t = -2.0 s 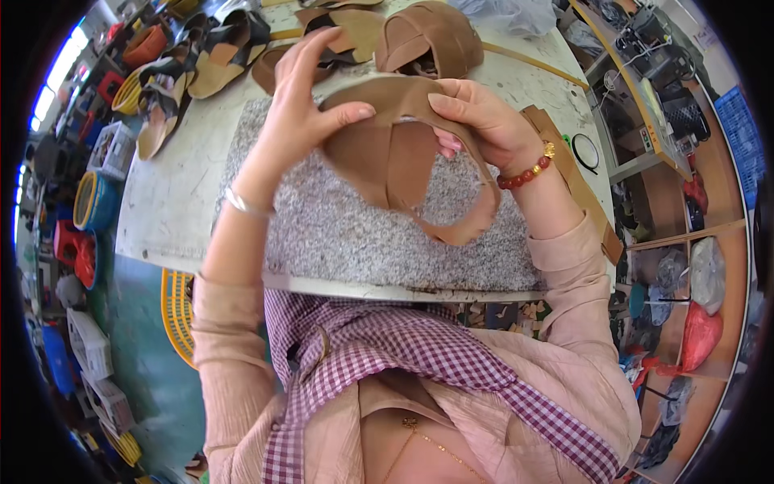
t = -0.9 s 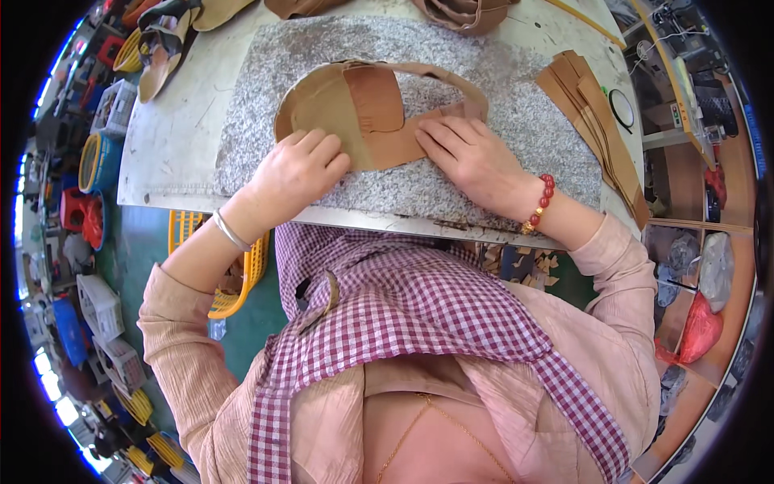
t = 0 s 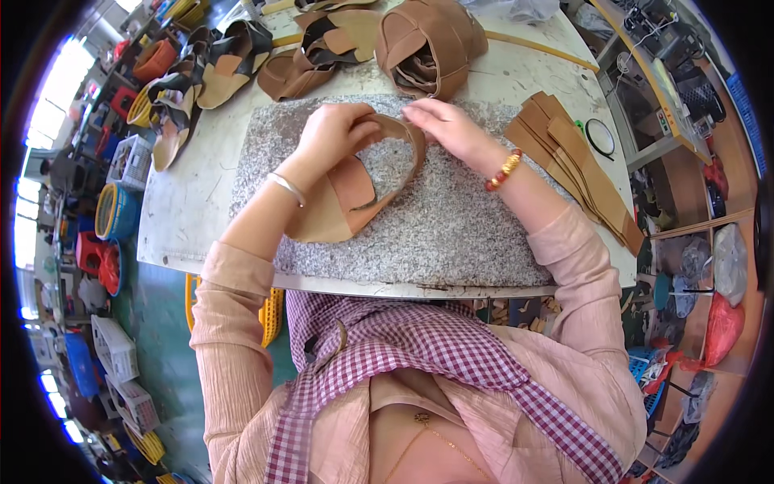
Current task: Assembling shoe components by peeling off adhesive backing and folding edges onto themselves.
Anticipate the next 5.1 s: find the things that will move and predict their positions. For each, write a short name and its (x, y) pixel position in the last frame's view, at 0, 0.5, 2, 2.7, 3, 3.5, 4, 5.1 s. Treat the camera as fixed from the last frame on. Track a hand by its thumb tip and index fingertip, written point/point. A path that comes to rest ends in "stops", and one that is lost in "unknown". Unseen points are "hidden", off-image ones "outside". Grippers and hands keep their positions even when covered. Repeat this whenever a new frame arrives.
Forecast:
brown leather shoe upper: (351, 184) (405, 13) hidden hidden hidden hidden hidden hidden
nested stack of brown shoe uppers: (429, 48) (429, 48) (202, 332) (235, 303) (236, 290) stops
tan shoe upper with black and grey heel: hidden hidden hidden hidden hidden (230, 75) (214, 181) (155, 191)
tan shoe upper with black and grey heel: hidden hidden hidden hidden hidden hidden (245, 142) (208, 165)
left hand: (380, 134)/(375, 117) (367, 22)/(372, 6) (197, 385)/(192, 368) (220, 342)/(227, 341) (149, 271)/(142, 265) (207, 131)/(193, 110) (201, 154)/(202, 144) (128, 189)/(131, 185)
right hand: (413, 111)/(405, 109) (432, 42)/(426, 18) (186, 358)/(188, 340) (236, 351)/(236, 341) (176, 295)/(168, 293) (205, 57)/(210, 51) (197, 236)/(197, 216) (235, 206)/(233, 203)

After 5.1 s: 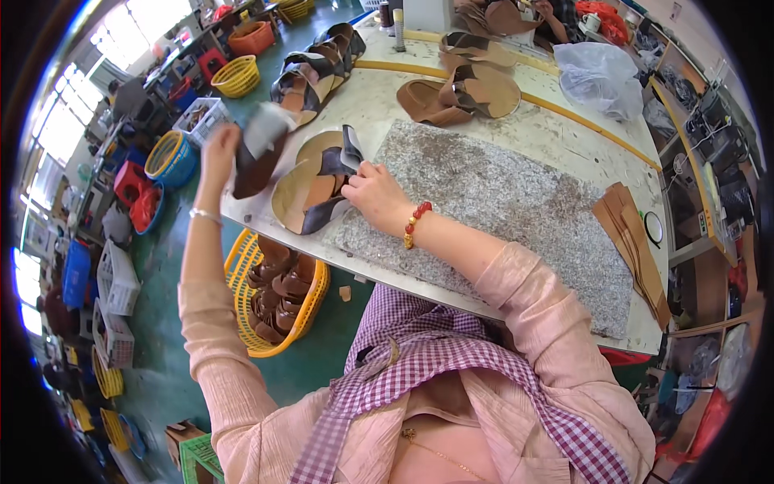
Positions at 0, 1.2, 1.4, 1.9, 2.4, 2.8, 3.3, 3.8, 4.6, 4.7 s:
tan shoe upper with black and grey heel: (260, 151) (507, 199) (516, 198) (522, 198) (517, 198) (509, 202) stops
tan leather strip: hidden hidden hidden (632, 242) (644, 251) (646, 261) (544, 307) (508, 261) (514, 261) (515, 258)
left hand: (238, 135)/(241, 133) (508, 249)/(510, 237) (518, 244)/(519, 237) (541, 240)/(532, 219) (521, 263)/(520, 240) (578, 287)/(599, 228) (507, 324)/(518, 314) (492, 245)/(488, 245) (496, 245)/(489, 244) (497, 239)/(493, 237)
right hand: (354, 196)/(351, 192) (521, 250)/(533, 241) (530, 244)/(537, 225) (627, 242)/(633, 233) (641, 245)/(642, 241) (649, 255)/(646, 240) (519, 318)/(519, 284) (529, 251)/(537, 251) (534, 254)/(545, 255) (529, 246)/(536, 246)

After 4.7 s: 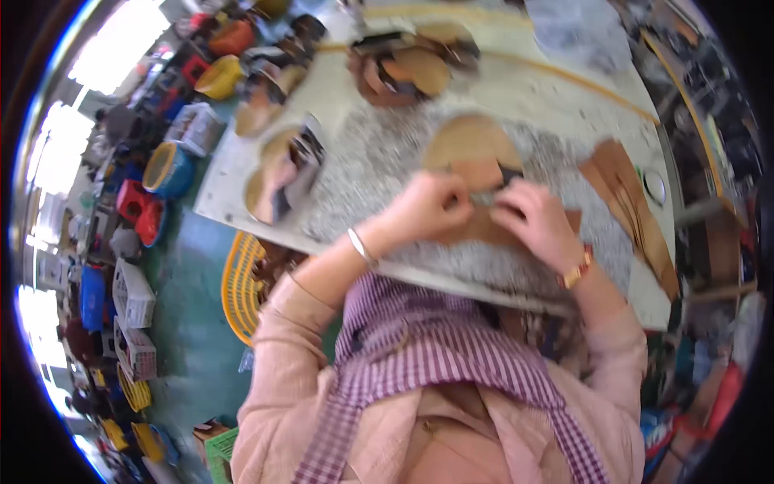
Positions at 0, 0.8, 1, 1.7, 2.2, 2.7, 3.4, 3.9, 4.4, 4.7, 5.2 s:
tan shoe upper with black and grey heel: (474, 167) (464, 179) (466, 180) (471, 200) (483, 202) (484, 197) (472, 179) (450, 204) (441, 210) stops
tan leather strip: (484, 226) (462, 233) (464, 234) (484, 256) (492, 262) (493, 266) (511, 240) (457, 274) (444, 272) (434, 272) (431, 273)
left hand: (461, 208)/(457, 206) (438, 215)/(432, 215) (439, 218)/(437, 217) (448, 234)/(449, 236) (460, 239)/(458, 239) (473, 239)/(476, 232) (504, 248)/(503, 226) (432, 276)/(429, 265) (436, 268)/(431, 266) (409, 266)/(412, 261) (422, 272)/(434, 267)
right hand: (498, 213)/(506, 212) (482, 230)/(487, 228) (483, 233)/(486, 230) (492, 252)/(496, 248) (501, 262)/(508, 262) (488, 251)/(500, 254) (532, 198)/(541, 195) (477, 255)/(487, 251) (450, 261)/(465, 256) (458, 266)/(470, 263) (450, 272)/(459, 268)

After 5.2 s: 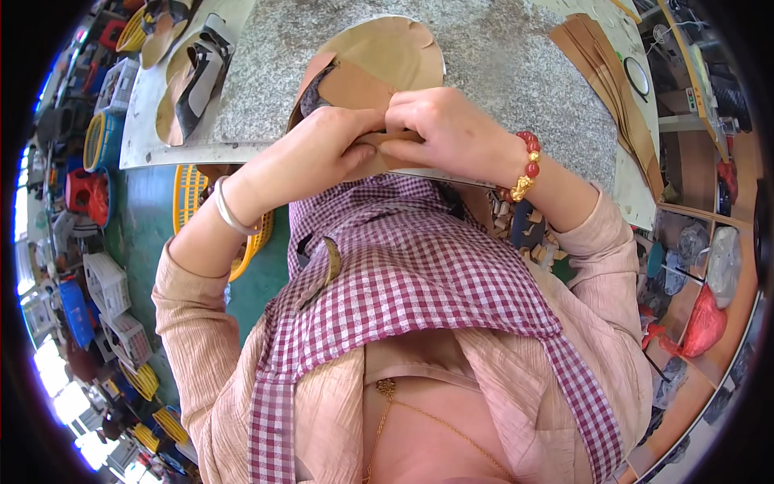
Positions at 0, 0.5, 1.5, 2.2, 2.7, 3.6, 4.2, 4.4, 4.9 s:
tan shoe upper with black and grey heel: (373, 82) (367, 91) (370, 83) (367, 90) (369, 95) (339, 68) outside outside (362, 20)
tan leather strip: (373, 157) (367, 164) (369, 155) (371, 159) (372, 168) (338, 94) outside outside (364, 3)
left hand: (360, 157)/(375, 149) (346, 171)/(373, 151) (373, 153)/(386, 136) (377, 153)/(388, 140) (385, 158)/(397, 125) (349, 31)/(347, 25) (371, 20)/(367, 0) (390, 24)/(390, 2) (392, 67)/(393, 57)
right hand: (398, 153)/(409, 148) (413, 144)/(417, 138) (396, 137)/(399, 133) (402, 123)/(403, 113) (401, 114)/(409, 102) outside outside outside outside

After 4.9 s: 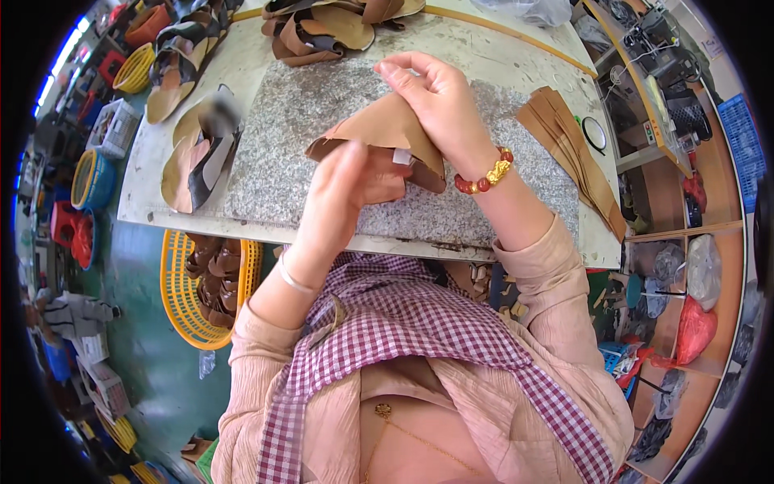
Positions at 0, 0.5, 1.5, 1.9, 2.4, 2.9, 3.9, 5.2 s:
tan shoe upper with black and grey heel: (385, 136) (378, 130) (392, 143) (391, 179) (494, 11) (515, 71) stops
tan shoe upper with black and grey heel: (196, 166) (196, 166) (196, 166) (196, 166) (192, 165) (196, 161) (386, 104) (402, 114)
tan leather strip: (387, 121) (378, 115) (401, 62) (401, 122) (514, 6) (515, 78) stops
left hand: (396, 167)/(395, 156) (399, 145)/(397, 133) (332, 99)/(321, 93) (361, 101)/(352, 121) (229, 109)/(224, 111) (210, 159)/(208, 154) (378, 158)/(377, 151) (430, 252)/(441, 236)
right hand: (387, 74)/(380, 73) (390, 67)/(382, 72) (405, 20)/(389, 19) (421, 120)/(409, 127) outside (255, 120)/(236, 111) (489, 81)/(488, 68) (514, 163)/(531, 117)

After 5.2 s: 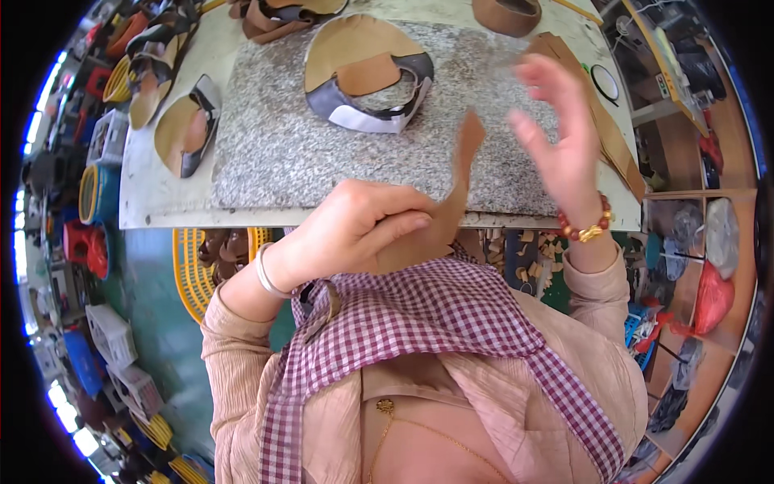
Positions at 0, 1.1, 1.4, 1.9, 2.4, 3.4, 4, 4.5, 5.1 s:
tan shoe upper with black and grey heel: (366, 75) (363, 76) (362, 76) (367, 73) (359, 81) (358, 90) (361, 99) (354, 114) (370, 116)
tan leather strip: (438, 224) (375, 139) (374, 138) (376, 134) (361, 142) (367, 151) (382, 163) (397, 178) (409, 186)
left hand: (418, 225)/(429, 205) (352, 125)/(343, 128) (350, 122)/(341, 127) (356, 120)/(347, 122) (327, 129)/(321, 130) (342, 139)/(339, 136) (351, 148)/(349, 150) (358, 178)/(351, 178) (361, 165)/(364, 165)
right hand: (507, 114)/(521, 58) (415, 118)/(429, 119) (413, 120)/(430, 120) (409, 103)/(423, 102) (394, 131)/(394, 123) (390, 139)/(390, 130) (400, 150)/(404, 145) (400, 167)/(411, 159) (420, 183)/(430, 173)

